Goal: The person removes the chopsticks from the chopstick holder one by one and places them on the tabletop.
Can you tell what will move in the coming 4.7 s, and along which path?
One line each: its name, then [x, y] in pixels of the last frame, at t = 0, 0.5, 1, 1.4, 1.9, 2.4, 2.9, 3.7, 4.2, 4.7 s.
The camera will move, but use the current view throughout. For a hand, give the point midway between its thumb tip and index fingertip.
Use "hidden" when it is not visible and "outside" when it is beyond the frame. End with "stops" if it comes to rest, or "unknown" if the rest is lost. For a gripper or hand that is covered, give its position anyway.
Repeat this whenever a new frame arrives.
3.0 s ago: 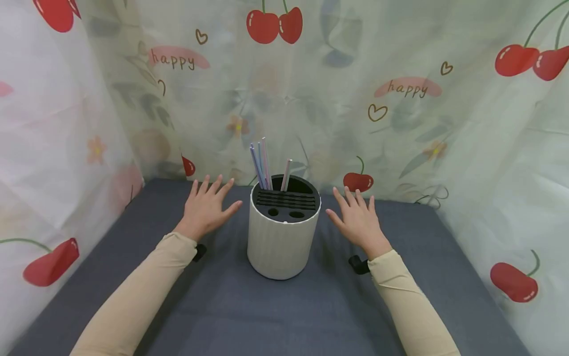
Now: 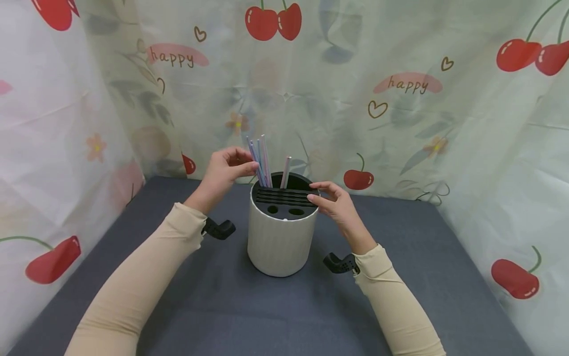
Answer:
purple chopstick: [255, 162] [212, 92] [222, 227] [227, 248] stops
light blue chopstick: hidden hidden hidden [254, 165] [254, 165] [254, 165] [254, 165] [249, 146] [209, 154] [212, 240]
left hand: [257, 162] [207, 64] [229, 193] [234, 217] [234, 220] [233, 207] [248, 161] [244, 123] [210, 118] [220, 205]

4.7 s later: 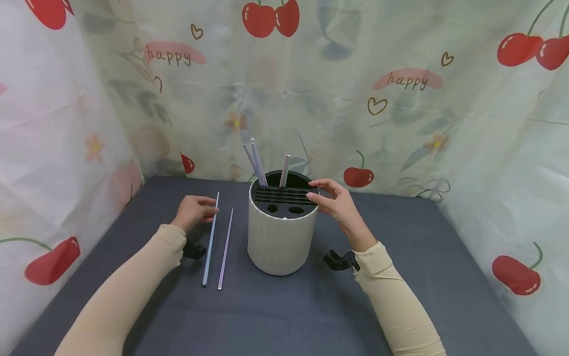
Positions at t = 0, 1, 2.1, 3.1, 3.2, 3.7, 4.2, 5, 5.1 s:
purple chopstick: [252, 165] [252, 165] [253, 165] [239, 125] [227, 108] [202, 197] [188, 245] [190, 252] [191, 252]
left hand: [220, 204] [220, 219] [249, 160] [233, 103] [221, 83] [208, 155] [202, 207] [207, 218] [207, 218]

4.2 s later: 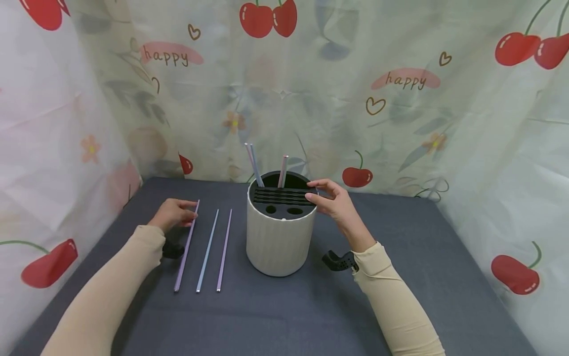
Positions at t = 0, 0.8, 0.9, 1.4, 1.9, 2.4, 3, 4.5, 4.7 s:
pink chopstick: [253, 164] [253, 164] [253, 164] [253, 164] [253, 164] [253, 164] [253, 164] [183, 211] [176, 231]
left hand: [201, 208] [206, 219] [206, 219] [205, 218] [222, 165] [249, 161] [255, 167] [194, 175] [191, 195]

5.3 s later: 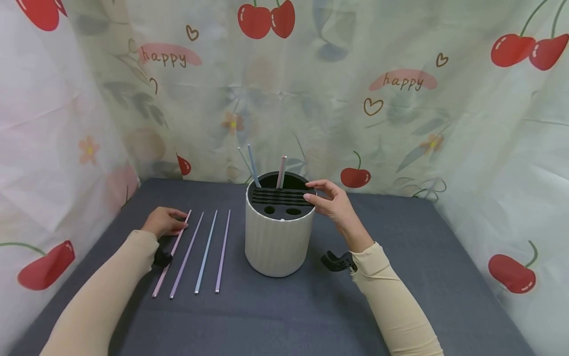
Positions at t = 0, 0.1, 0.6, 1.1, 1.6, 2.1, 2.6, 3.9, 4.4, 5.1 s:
pale green chopstick: [247, 166] [247, 166] [247, 166] [247, 166] [247, 166] [248, 166] [246, 149] [183, 210] [184, 223] [186, 232]
left hand: [191, 219] [191, 221] [191, 220] [192, 201] [230, 153] [249, 164] [247, 146] [188, 171] [191, 185] [195, 193]

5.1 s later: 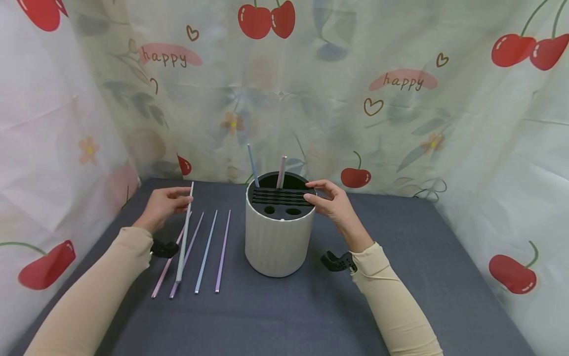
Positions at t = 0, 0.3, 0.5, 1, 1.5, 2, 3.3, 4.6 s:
pale green chopstick: [186, 231] [186, 232] [185, 234] [173, 235] [166, 236] [155, 248] [160, 258] [155, 279]
left hand: [195, 193] [195, 194] [195, 195] [185, 195] [179, 197] [174, 211] [180, 224] [253, 165]

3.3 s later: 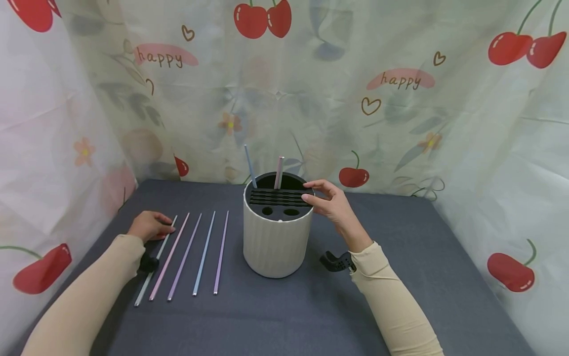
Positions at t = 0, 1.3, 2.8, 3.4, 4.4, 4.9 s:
pale green chopstick: [156, 260] [147, 286] stops
light blue chopstick: [251, 166] [251, 167] [192, 229] [196, 253] stops
left hand: [178, 226] [250, 166] [204, 191] [208, 217] [210, 220] [219, 179]

